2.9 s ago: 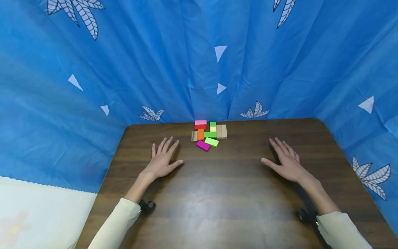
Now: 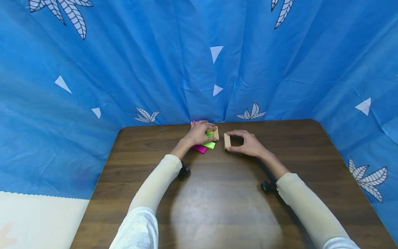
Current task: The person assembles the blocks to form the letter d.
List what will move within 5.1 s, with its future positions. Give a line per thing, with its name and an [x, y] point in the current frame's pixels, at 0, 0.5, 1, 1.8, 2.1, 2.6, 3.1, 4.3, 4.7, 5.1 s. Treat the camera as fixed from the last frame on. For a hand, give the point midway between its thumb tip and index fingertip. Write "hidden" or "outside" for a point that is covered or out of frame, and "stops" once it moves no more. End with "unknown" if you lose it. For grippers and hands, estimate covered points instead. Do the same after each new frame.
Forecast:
plain wooden rectangular block: [227, 141] [230, 155] [231, 164] stops
plain wooden rectangular block: [216, 133] [216, 133] [216, 133] [217, 133] [216, 133] [217, 134] [222, 135] [228, 143] stops
left hand: [217, 134] [217, 134] [217, 135] [217, 135] [217, 135] [218, 135] [222, 136] [230, 144] stops
right hand: [227, 142] [230, 156] [230, 166] [230, 169] stops

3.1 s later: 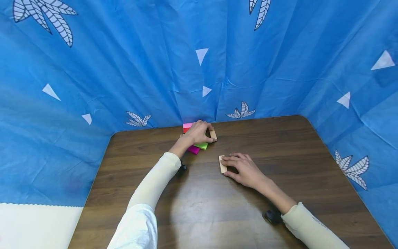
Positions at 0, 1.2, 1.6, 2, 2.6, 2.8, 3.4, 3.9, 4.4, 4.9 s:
plain wooden rectangular block: [213, 135] [220, 142] [220, 141] [220, 143] [220, 146] [220, 147] [220, 148] [221, 149] stops
left hand: [214, 135] [221, 143] [220, 139] [220, 141] [220, 144] [221, 145] [221, 146] [221, 147] [221, 151] [221, 151]

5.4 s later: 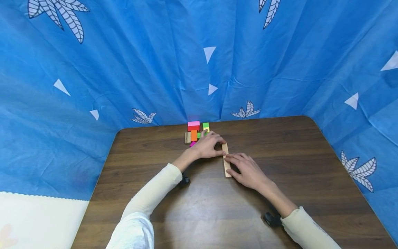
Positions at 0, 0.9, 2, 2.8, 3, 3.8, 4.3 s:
magenta block: [193, 144] [193, 144] [199, 146] [197, 146] [200, 144] [219, 133] [223, 132]
left hand: [226, 149] [210, 144] [197, 146] [194, 146] [197, 144] [216, 134] [221, 134]

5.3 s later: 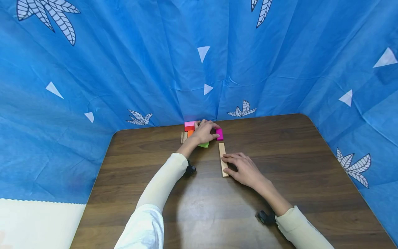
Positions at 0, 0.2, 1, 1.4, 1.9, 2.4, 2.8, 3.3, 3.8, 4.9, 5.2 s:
plain wooden rectangular block: [225, 167] [225, 167] [225, 168] [225, 172] [226, 177] [226, 181] stops
plain wooden rectangular block: [222, 150] [222, 150] [222, 151] [222, 154] [222, 159] [223, 163] stops
magenta block: [220, 134] [221, 136] [220, 137] [221, 140] [221, 144] [221, 147] stops
left hand: [220, 132] [221, 133] [221, 136] [221, 139] [222, 143] [222, 146] [221, 147] [221, 146] [211, 139] [201, 147] [203, 145]
right hand: [223, 165] [223, 165] [223, 166] [223, 169] [223, 174] [223, 178] [223, 175] [222, 166] stops

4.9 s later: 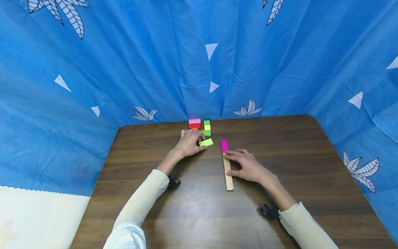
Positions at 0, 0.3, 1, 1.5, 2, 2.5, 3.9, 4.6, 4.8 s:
lime green block: [206, 142] [207, 143] [207, 146] [209, 144] [216, 132] [222, 130] [223, 133] stops
left hand: [205, 145] [207, 143] [208, 148] [209, 145] [217, 132] [222, 130] [223, 132] stops

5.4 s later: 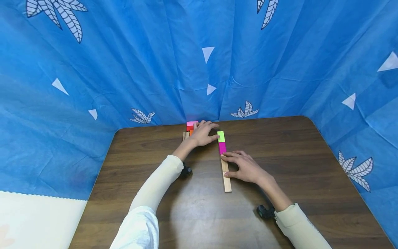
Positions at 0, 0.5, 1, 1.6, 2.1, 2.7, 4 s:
grooved wooden block: [186, 136] [186, 136] [185, 136] [180, 139] [186, 146] [200, 152] [213, 156]
left hand: [219, 132] [196, 133] [185, 137] [179, 140] [185, 147] [200, 153] [214, 157]

